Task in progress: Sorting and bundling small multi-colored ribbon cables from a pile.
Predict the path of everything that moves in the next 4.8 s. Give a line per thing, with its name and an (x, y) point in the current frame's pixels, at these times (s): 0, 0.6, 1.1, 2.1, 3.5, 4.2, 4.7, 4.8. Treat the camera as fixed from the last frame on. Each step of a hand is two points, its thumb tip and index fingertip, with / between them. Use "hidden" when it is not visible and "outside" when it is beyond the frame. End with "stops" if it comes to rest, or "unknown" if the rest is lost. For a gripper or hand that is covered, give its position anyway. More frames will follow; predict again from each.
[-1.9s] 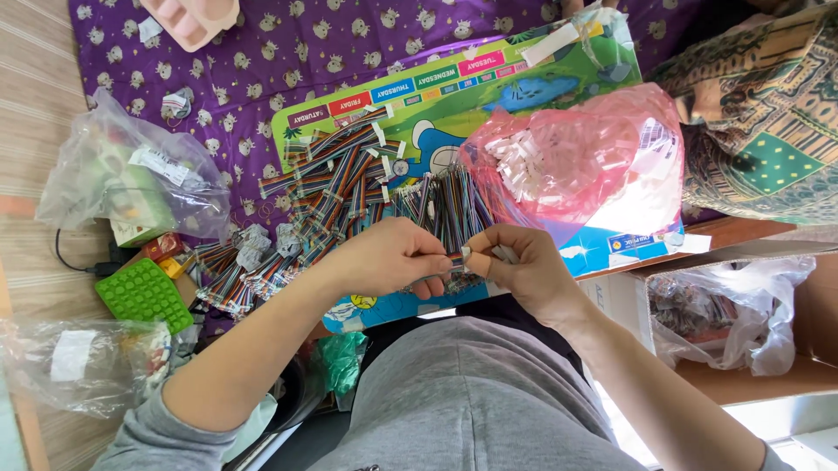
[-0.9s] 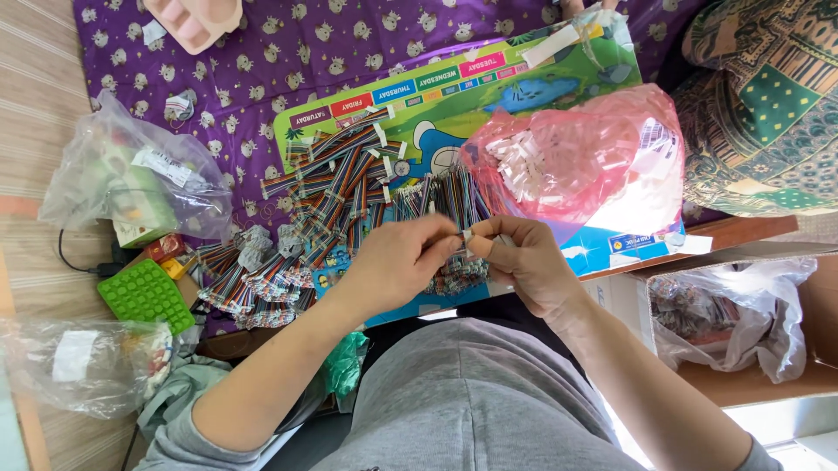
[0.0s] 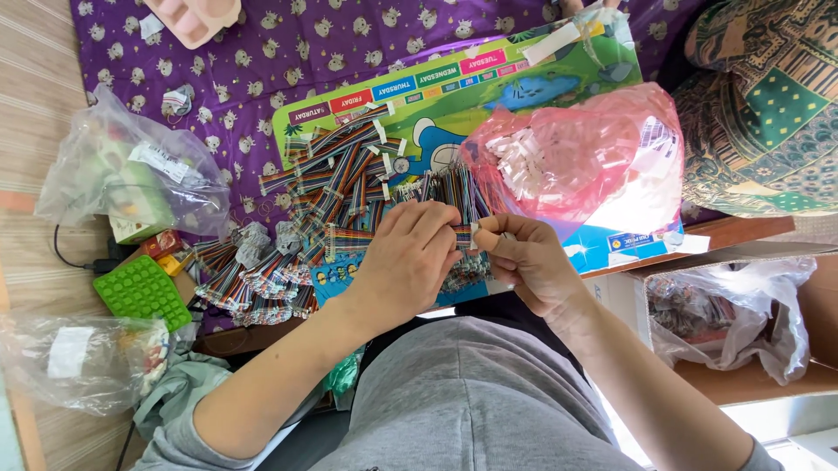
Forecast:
multi-colored ribbon cable: (393, 239) (346, 139) (342, 122) stops
multi-colored ribbon cable: hidden hidden hidden (479, 238) (451, 247) (462, 266) (437, 257) (443, 267)
small white connector: (474, 234) (424, 162) (384, 103) stops
left hand: (461, 252)/(443, 253) (393, 144)/(384, 152) (444, 253)/(432, 258) (439, 235)/(438, 232) (456, 182)/(468, 179) (499, 212)/(507, 224) (472, 220)/(482, 219) (481, 233)/(489, 236)
right hand: (477, 234)/(476, 232) (477, 233)/(471, 240) (480, 245)/(475, 250) (496, 268)/(499, 281) (491, 278)/(473, 265) (479, 189)/(477, 198) (517, 201)/(489, 187) (502, 211)/(481, 189)

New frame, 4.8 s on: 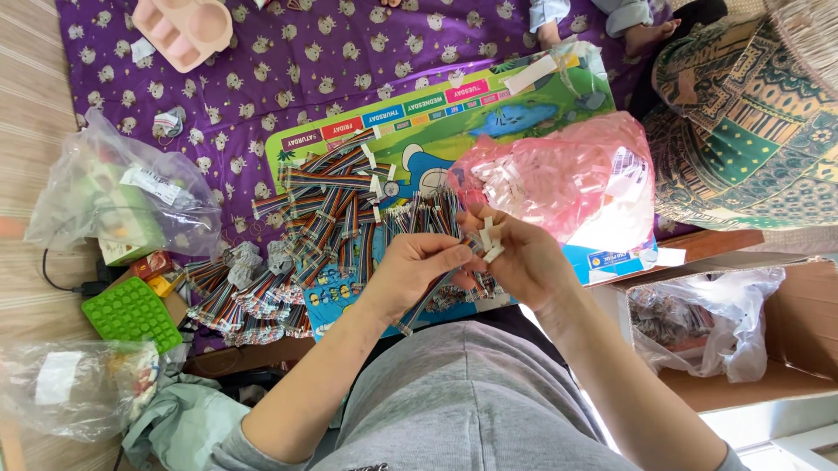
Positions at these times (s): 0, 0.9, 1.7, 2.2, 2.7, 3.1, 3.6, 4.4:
multi-colored ribbon cable: (435, 284) (422, 284) (412, 284) (408, 286) (404, 285) (401, 292) (403, 294) (412, 286)
left hand: (470, 251)/(478, 254) (476, 283)/(482, 286) (469, 280)/(468, 288) (463, 279)/(466, 290) (459, 286)/(463, 293) (458, 288)/(460, 296) (459, 286)/(460, 298) (462, 280)/(465, 291)
right hand: (490, 229)/(470, 208) (481, 269)/(470, 267) (493, 268)/(483, 255) (487, 273)/(478, 259) stops

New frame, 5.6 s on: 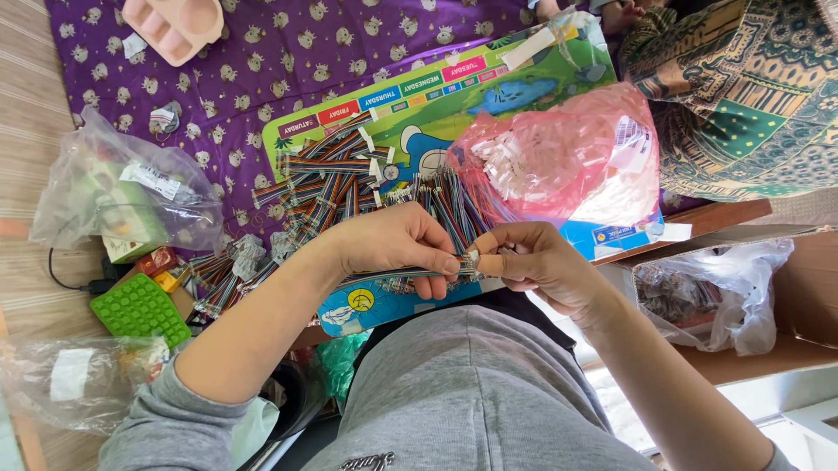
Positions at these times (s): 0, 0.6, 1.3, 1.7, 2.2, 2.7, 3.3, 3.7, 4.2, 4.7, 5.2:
small white connector: (473, 259) (475, 256) (473, 255) (471, 254) (473, 255) (472, 251) (475, 258) (477, 260) (474, 253) (480, 238) (482, 239)
left hand: (456, 271)/(456, 279) (457, 271)/(459, 280) (456, 269)/(461, 279) (460, 269)/(461, 276) (461, 271)/(466, 278) (461, 267)/(463, 278) (465, 274)/(468, 280) (468, 277)/(472, 279) (461, 263)/(473, 272) (457, 241)/(463, 241) (462, 239)/(474, 249)
right hand: (481, 267)/(476, 254) (486, 268)/(480, 252) (479, 264)/(475, 253) (478, 260)/(474, 251) (483, 259)/(479, 254) (473, 254)/(473, 247) (482, 264)/(479, 256) (482, 267)/(480, 257) (477, 260)/(477, 249) (483, 249)/(482, 240) (489, 250)/(484, 242)

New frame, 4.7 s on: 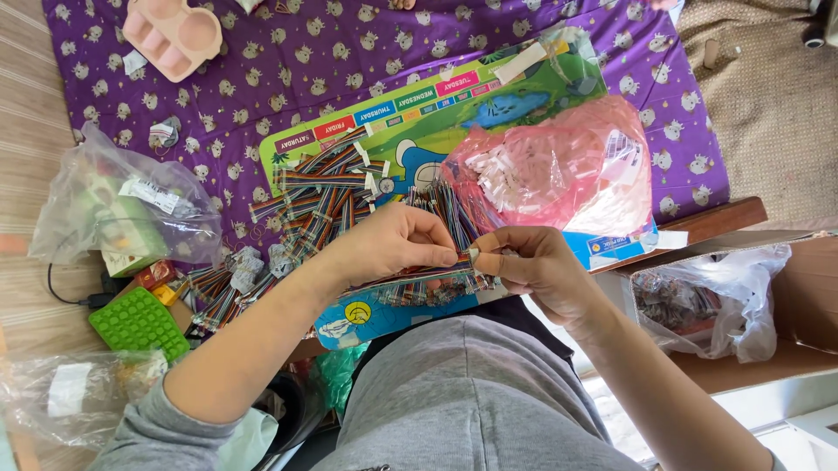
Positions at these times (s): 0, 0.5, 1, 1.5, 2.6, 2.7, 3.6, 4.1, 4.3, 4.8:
multi-colored ribbon cable: (403, 277) (401, 295) (416, 277) (421, 274) (400, 245) (400, 245) (402, 255) stops
left hand: (450, 257)/(457, 258) (454, 256)/(467, 266) (460, 248)/(469, 266) (452, 258)/(457, 276) (456, 240)/(444, 247) (456, 240)/(442, 247) (466, 252)/(450, 251) (463, 247)/(447, 249) (465, 254)/(444, 249) (456, 250)/(445, 258)
right hand: (476, 265)/(475, 256) (483, 266)/(478, 257) (481, 258)/(477, 248) (477, 256)/(479, 250) (481, 246)/(480, 239) stops

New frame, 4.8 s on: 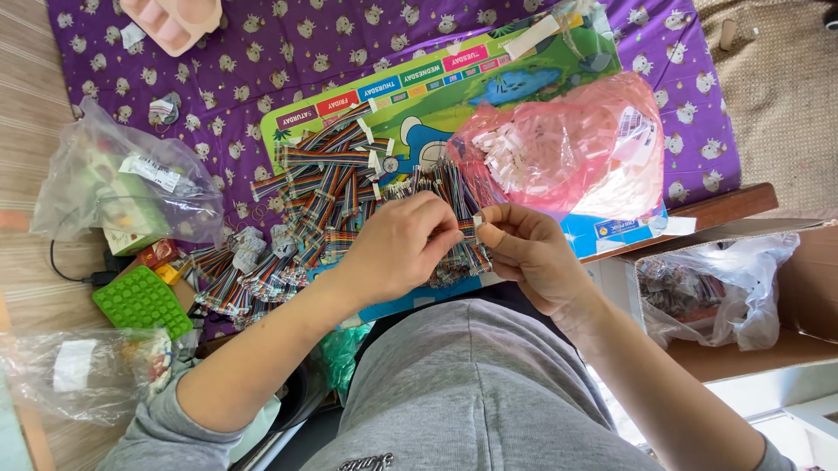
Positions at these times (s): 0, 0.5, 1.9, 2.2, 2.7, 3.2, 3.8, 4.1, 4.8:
multi-colored ribbon cable: (398, 234) (407, 244) (424, 268) (421, 276) (417, 279) (411, 283) (410, 291) (410, 289) (405, 276)
left hand: (457, 231)/(445, 238) (453, 232)/(452, 253) (460, 231)/(462, 241) (462, 232)/(459, 242) (464, 237)/(456, 245) (461, 243)/(444, 246) (457, 249)/(443, 262) (458, 249)/(443, 260) (456, 231)/(455, 242)
right hand: (478, 229)/(479, 224) (470, 231)/(473, 226) (486, 230)/(475, 228) (488, 228)/(478, 232) (482, 228)/(474, 231) (479, 235)/(471, 242) (481, 242)/(468, 247) (481, 242)/(469, 247) (477, 230)/(462, 234)

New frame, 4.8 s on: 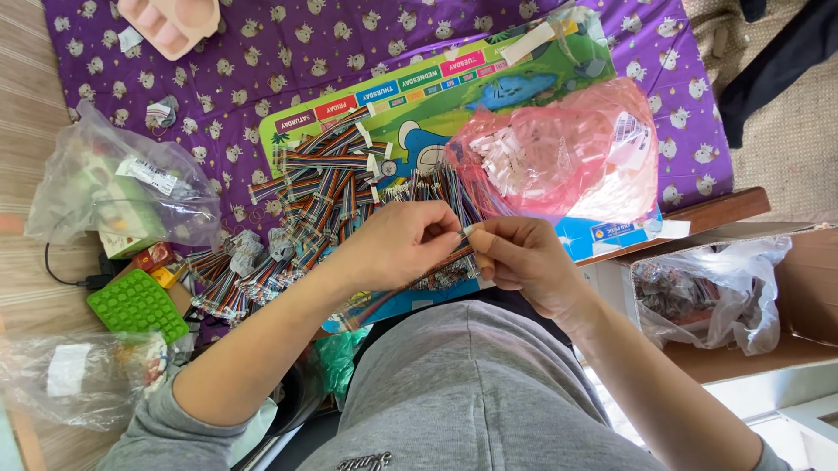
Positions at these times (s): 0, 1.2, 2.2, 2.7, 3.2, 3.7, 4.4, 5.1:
multi-colored ribbon cable: (403, 281) (419, 258) (449, 214) (454, 184) (446, 205) (435, 212) (445, 265) (420, 261)
small white connector: (467, 232) (469, 229) (474, 270) hidden hidden hidden hidden hidden
left hand: (454, 237)/(453, 248) (461, 228)/(455, 251) (462, 242)/(481, 242) (470, 247)/(477, 242) (467, 221)/(470, 222) (427, 168)/(440, 167) (475, 230)/(483, 226) (457, 225)/(461, 230)
right hand: (475, 236)/(460, 240) (476, 235)/(464, 230) (477, 259)/(482, 271) (461, 256)/(457, 263) (463, 268)/(466, 278) (469, 278)/(465, 279) (484, 186)/(458, 205) (497, 219)/(473, 194)

